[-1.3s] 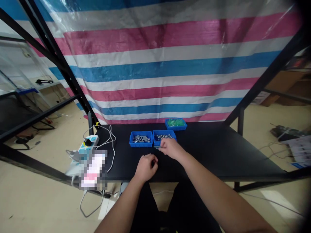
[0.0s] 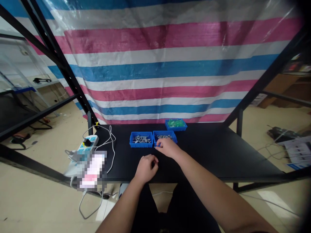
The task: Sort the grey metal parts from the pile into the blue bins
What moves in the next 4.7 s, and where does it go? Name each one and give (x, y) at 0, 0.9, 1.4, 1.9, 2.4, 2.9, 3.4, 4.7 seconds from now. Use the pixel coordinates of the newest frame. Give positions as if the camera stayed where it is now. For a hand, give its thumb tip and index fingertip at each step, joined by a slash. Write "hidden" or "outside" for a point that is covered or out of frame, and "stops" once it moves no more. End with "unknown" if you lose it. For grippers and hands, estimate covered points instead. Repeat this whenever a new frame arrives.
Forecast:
left hand: (155, 164)/(158, 163) (155, 164)/(158, 163) (155, 164)/(158, 163) (155, 164)/(158, 164) (148, 159)/(149, 157) (143, 156)/(145, 154) (137, 141)/(139, 138) (134, 141)/(130, 142)
right hand: (156, 147)/(156, 146) (164, 148)/(163, 149) (167, 152)/(168, 151) (158, 146)/(158, 146) (162, 153)/(162, 153) (158, 150)/(156, 148) (164, 156)/(163, 154) (178, 138)/(177, 142)

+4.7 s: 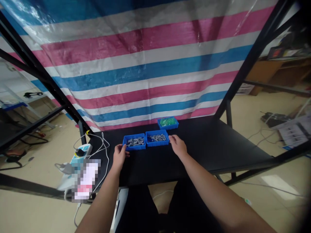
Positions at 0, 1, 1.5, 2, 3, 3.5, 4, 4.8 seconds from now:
blue plastic bin: (134, 142) (137, 141) (137, 141) (137, 141) (137, 141) (137, 141) (137, 141) (147, 140)
blue plastic bin: (157, 138) (169, 139) (177, 136) stops
bunch of long grey metal parts: (135, 142) (138, 141) (138, 141) (138, 141) (138, 141) (138, 141) (138, 141) (147, 140)
bunch of small silver metal parts: (157, 138) (168, 140) (176, 136) stops
left hand: (126, 144)/(123, 146) (126, 145)/(127, 150) (125, 146)/(125, 150) (125, 147)/(124, 148) (124, 152)/(123, 152) (123, 152)/(120, 152) (121, 151)/(118, 151) (119, 146)/(121, 148)
right hand: (170, 136)/(170, 140) (177, 136)/(180, 136) (185, 135)/(191, 136) (187, 137)/(191, 137) (186, 138)/(189, 137) (186, 138)/(190, 137) (149, 152)/(148, 141) (153, 146)/(153, 142)

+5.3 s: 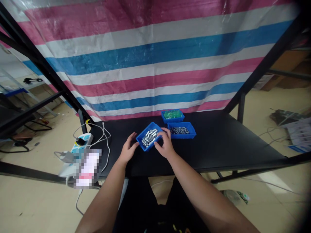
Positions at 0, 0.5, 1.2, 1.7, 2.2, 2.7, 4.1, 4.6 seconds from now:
blue plastic bin: (149, 136) (146, 138) (136, 130) (136, 130) (137, 130) (138, 131) (143, 128) (144, 130)
bunch of long grey metal parts: (149, 137) (145, 138) (136, 132) (137, 130) (138, 132) (141, 131) hidden hidden
left hand: (139, 142)/(136, 132) (139, 140)/(137, 140) (134, 137)/(128, 136) (136, 138)/(129, 137) unknown
right hand: (156, 142)/(158, 136) (152, 140)/(153, 135) (140, 145)/(144, 129) (142, 143)/(144, 129) (140, 145)/(144, 129) (139, 146)/(146, 130) (139, 144)/(149, 128) (141, 139)/(148, 128)

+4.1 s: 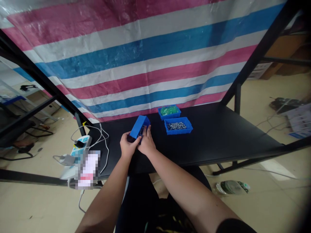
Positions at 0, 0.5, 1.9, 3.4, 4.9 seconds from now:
blue plastic bin: (139, 127) (140, 128) (136, 127) (130, 121) (130, 121)
left hand: (140, 137)/(132, 133) (141, 137)/(134, 133) (137, 136)/(130, 129) (128, 130)/(126, 120) (153, 146)/(145, 128)
right hand: (137, 142)/(146, 126) (139, 137)/(145, 126) (136, 141)/(142, 129) (145, 151)/(143, 147) (182, 133)/(185, 131)

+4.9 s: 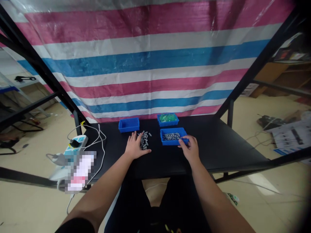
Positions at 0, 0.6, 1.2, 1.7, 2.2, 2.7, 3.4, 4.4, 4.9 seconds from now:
blue plastic bin: (174, 136) (174, 137) (175, 138) (176, 135) (158, 132) (152, 133) (152, 132) (158, 132) (160, 126)
bunch of long grey metal parts: (144, 140) (153, 141) (151, 144) (151, 146) (151, 146) (151, 146) hidden hidden hidden
bunch of small silver metal parts: (172, 137) (172, 137) (173, 138) (174, 135) (157, 133) (150, 136) (149, 140) (151, 144) (151, 144)
left hand: (149, 151)/(143, 133) (157, 147)/(156, 136) (155, 153)/(148, 137) (156, 154)/(148, 136) (156, 152)/(147, 135) (155, 151)/(148, 137) stops
right hand: (179, 140)/(182, 138) (180, 138)/(186, 132) (182, 139)/(187, 132) (183, 138)/(188, 132) (164, 137)/(170, 126) (158, 139)/(161, 127) (157, 139)/(158, 128) (163, 141)/(161, 132) (165, 131)/(172, 124)

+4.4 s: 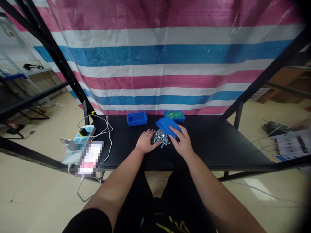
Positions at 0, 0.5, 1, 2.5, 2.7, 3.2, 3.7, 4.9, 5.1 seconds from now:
blue plastic bin: (168, 126) (169, 121) hidden (156, 117) stops
blue plastic bin: (175, 116) (175, 116) (175, 116) (178, 117) (179, 117) (189, 125) (194, 150) (167, 132) (183, 127)
bunch of green plastic parts: (175, 115) (175, 115) (175, 115) (177, 116) (178, 115) (190, 124) (191, 148) (153, 139) (156, 139)
left hand: (160, 143)/(156, 132) (160, 144)/(155, 131) (160, 144)/(156, 132) (149, 120)/(149, 119) (149, 121)/(149, 118) (164, 141)/(159, 126) (188, 162)/(180, 148) (156, 153)/(145, 130) (154, 151)/(143, 129)
right hand: (172, 136)/(170, 127) (173, 126)/(180, 121) unknown

